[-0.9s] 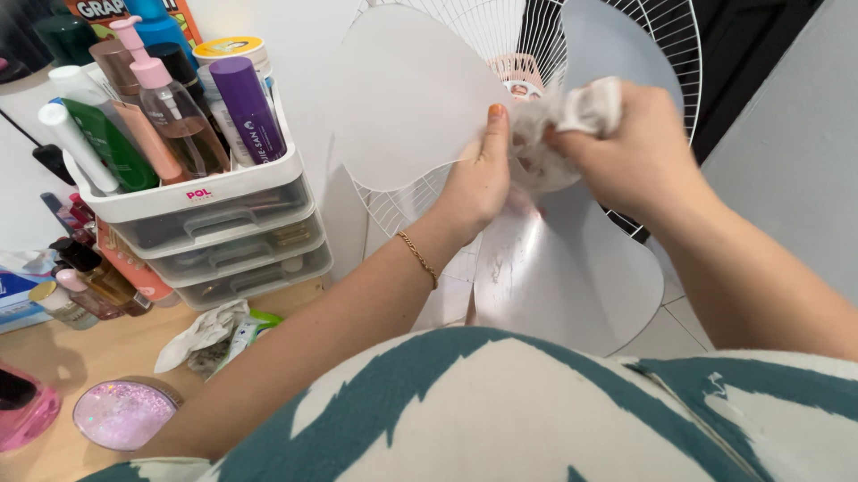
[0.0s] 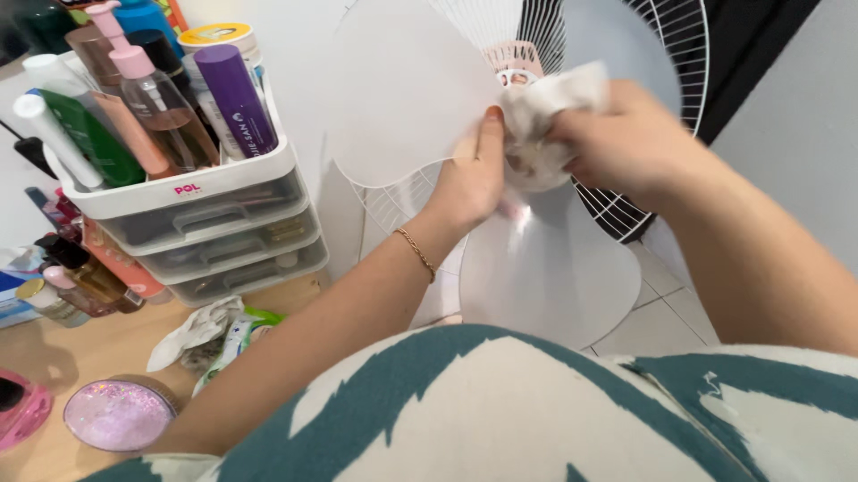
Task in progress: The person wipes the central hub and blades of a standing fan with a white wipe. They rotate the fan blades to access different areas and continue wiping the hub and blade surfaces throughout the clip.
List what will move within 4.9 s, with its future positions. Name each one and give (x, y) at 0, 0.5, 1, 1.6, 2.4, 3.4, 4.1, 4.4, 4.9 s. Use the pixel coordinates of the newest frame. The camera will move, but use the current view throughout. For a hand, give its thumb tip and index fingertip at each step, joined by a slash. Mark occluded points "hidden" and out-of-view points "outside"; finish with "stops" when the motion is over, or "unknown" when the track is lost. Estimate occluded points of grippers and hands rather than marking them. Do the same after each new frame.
translucent three-blade fan propeller: (535, 150) (542, 144) (537, 165) (540, 138) (539, 154) (539, 171) (538, 140) (544, 154) (550, 168)
crumpled white wipe: (558, 99) (586, 93) (541, 131) (655, 43) (552, 126) (563, 138) (617, 98) (587, 106) (585, 130)
left hand: (495, 110)/(508, 120) (497, 97)/(523, 123) (520, 137)/(523, 150) (498, 99)/(513, 124) (518, 105)/(533, 122) (532, 141)/(545, 170) (497, 115)/(516, 137) (513, 118)/(520, 129) (541, 132)/(543, 140)
right hand: (559, 126)/(547, 132) (577, 122)/(573, 103) (551, 141)/(545, 117) (614, 68)/(616, 54) (549, 145)/(550, 148) (542, 153)/(546, 183) (618, 87)/(600, 85) (549, 120)/(560, 130) (568, 130)/(572, 132)

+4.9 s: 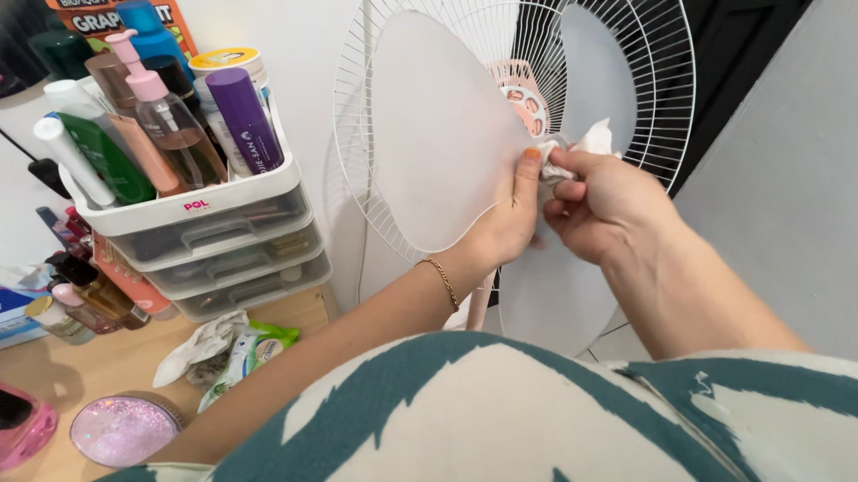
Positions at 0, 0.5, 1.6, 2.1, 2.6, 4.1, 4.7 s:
translucent three-blade fan propeller: (544, 185) (532, 204) (535, 195) (539, 186) (551, 186) (540, 175) (530, 174)
crumpled white wipe: (576, 149) (666, 60) (536, 163) (599, 119) (624, 93) (568, 147) (643, 143)
left hand: (534, 151)/(538, 158) (500, 176)/(516, 191) (512, 154)/(529, 167) (493, 147)/(512, 168) (510, 137)/(537, 163) (507, 130)/(538, 161) (491, 135)/(516, 161)
right hand: (560, 149)/(565, 151) (646, 60)/(656, 51) (531, 178)/(521, 157) (555, 144)/(566, 132) (569, 107)/(585, 101) (568, 158)/(557, 138) (658, 122)/(658, 113)

